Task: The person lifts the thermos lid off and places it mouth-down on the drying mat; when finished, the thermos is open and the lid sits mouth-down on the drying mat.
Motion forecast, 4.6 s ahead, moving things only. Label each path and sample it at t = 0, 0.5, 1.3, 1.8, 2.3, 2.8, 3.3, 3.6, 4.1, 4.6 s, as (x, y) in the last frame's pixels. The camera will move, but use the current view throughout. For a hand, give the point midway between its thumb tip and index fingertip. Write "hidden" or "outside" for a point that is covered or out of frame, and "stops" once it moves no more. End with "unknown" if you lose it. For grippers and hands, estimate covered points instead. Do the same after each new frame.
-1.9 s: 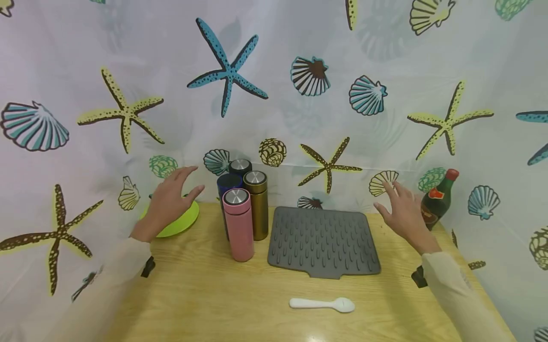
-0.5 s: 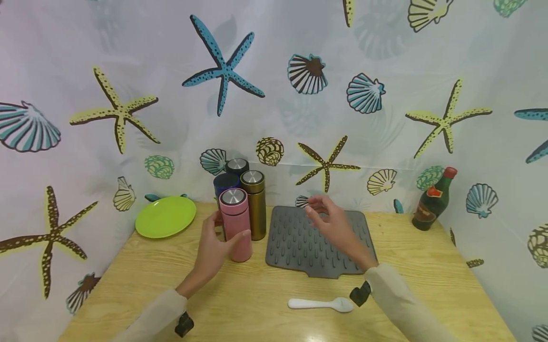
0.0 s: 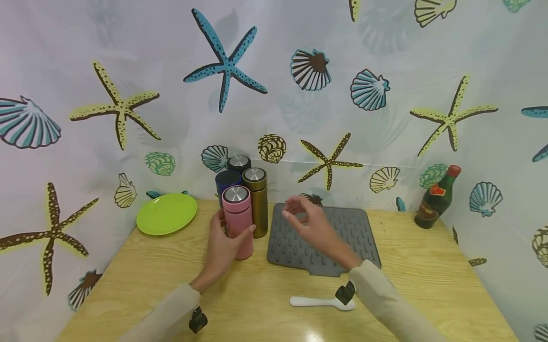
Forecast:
pink thermos body: (240, 231) (254, 240) (246, 248) (240, 247) (240, 246) (241, 249) (243, 251) stops
pink thermos lid: (236, 199) (257, 210) (283, 232) (284, 238) (284, 235) (288, 242) (291, 243) stops
left hand: (229, 211) (246, 218) (252, 233) (252, 236) (252, 234) (253, 238) (256, 239) stops
right hand: (268, 204) (257, 202) (264, 207) (266, 225) (269, 217) (271, 215) (268, 233) (270, 241) (277, 216) (275, 221)

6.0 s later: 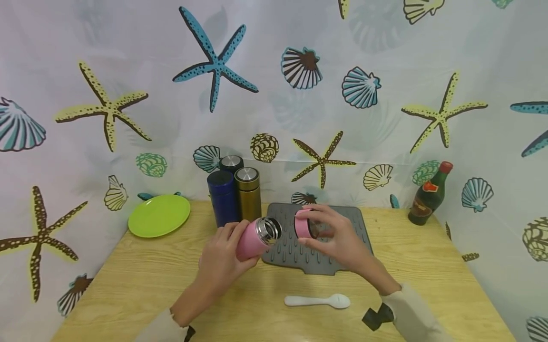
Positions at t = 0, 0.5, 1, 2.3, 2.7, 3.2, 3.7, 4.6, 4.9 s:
pink thermos body: (243, 245) (237, 238) (216, 234) (188, 216) (184, 212) (185, 212) (182, 222) stops
pink thermos lid: (305, 224) (319, 218) (342, 208) (348, 208) (344, 214) stops
left hand: (242, 233) (234, 227) (215, 216) (184, 198) (182, 197) (180, 196) (178, 204) (171, 204) (167, 207)
right hand: (282, 223) (296, 216) (317, 202) (325, 203) (321, 210) stops

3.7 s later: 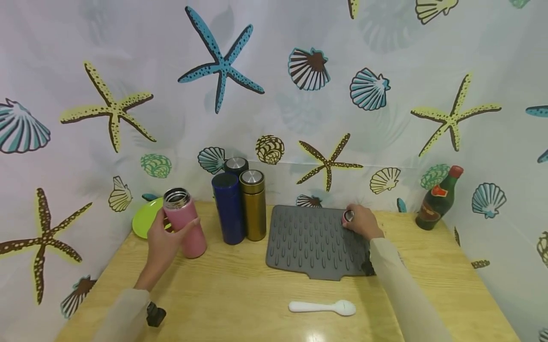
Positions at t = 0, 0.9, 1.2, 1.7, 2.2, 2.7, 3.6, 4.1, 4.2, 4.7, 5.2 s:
blue thermos body: (230, 217) (230, 217) (230, 217) (230, 217) (230, 217) (234, 215) (237, 218) (236, 227) (235, 228) (237, 240) (234, 243)
blue thermos lid: (225, 184) (225, 184) (225, 184) (225, 184) (225, 184) (225, 184) (227, 191) (230, 201) (231, 202) (235, 210) (236, 209)
left hand: (182, 206) (175, 206) (171, 209) (205, 216) (219, 211) (215, 195) (222, 203) (225, 213) (225, 214) (229, 220) (229, 220)

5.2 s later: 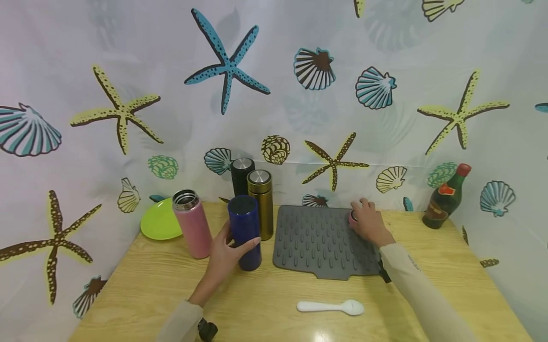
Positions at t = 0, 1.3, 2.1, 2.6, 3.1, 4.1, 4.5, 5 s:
blue thermos body: (247, 242) (246, 254) (244, 257) (247, 260) (246, 263) (244, 250) (248, 246) (249, 244)
blue thermos lid: (243, 209) (296, 247) (295, 254) (292, 251) (295, 252) (292, 241) (296, 239) (296, 238)
left hand: (236, 220) (258, 244) (257, 247) (255, 248) (257, 251) (256, 240) (258, 236) (257, 235)
right hand: (329, 208) (274, 229) (273, 251) (279, 230) (273, 231) (280, 224) (277, 230) (278, 242)

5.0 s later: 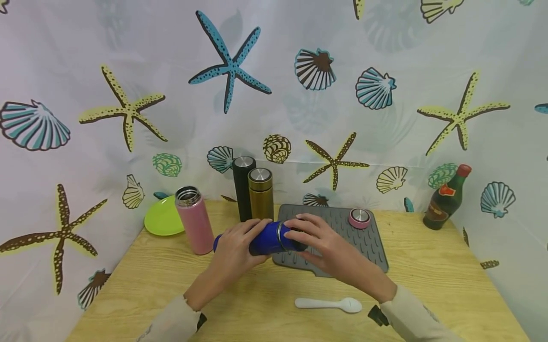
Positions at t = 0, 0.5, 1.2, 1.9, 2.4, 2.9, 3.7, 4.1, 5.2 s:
blue thermos body: (249, 240) (249, 242) (241, 249) (228, 227) (230, 226) (227, 227) (224, 226) stops
blue thermos lid: (295, 235) (295, 237) (318, 221) (353, 217) (369, 226) (369, 234) (364, 236) stops
left hand: (257, 232) (257, 233) (242, 237) (221, 210) (221, 210) (217, 212) (214, 210) (213, 208) (247, 207)
right hand: (277, 239) (279, 242) (302, 230) (328, 214) (341, 220) (343, 229) (339, 231) stops

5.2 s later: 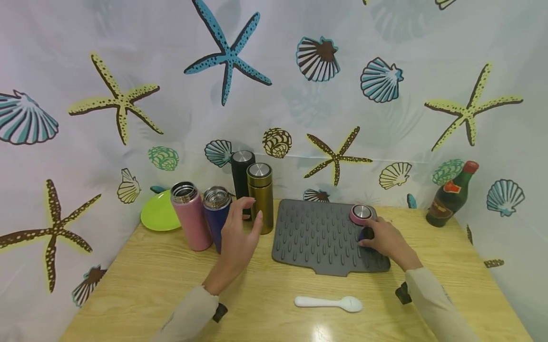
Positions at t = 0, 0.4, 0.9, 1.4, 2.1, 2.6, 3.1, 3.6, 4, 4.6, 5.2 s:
gold thermos: (261, 199) (261, 199) (261, 199) (264, 201) (266, 213) (268, 223) (269, 235) (278, 241) (286, 241) (291, 250) (292, 253)
left hand: (245, 203) (247, 197) (248, 190) (251, 191) (254, 201) (256, 206) (260, 215) (270, 226) (276, 234) (280, 242) (281, 245)
right hand: (339, 227) (338, 228) (339, 228) (339, 228) (339, 228) (338, 227) (340, 216) (320, 209) (301, 214) (289, 229) (290, 226)

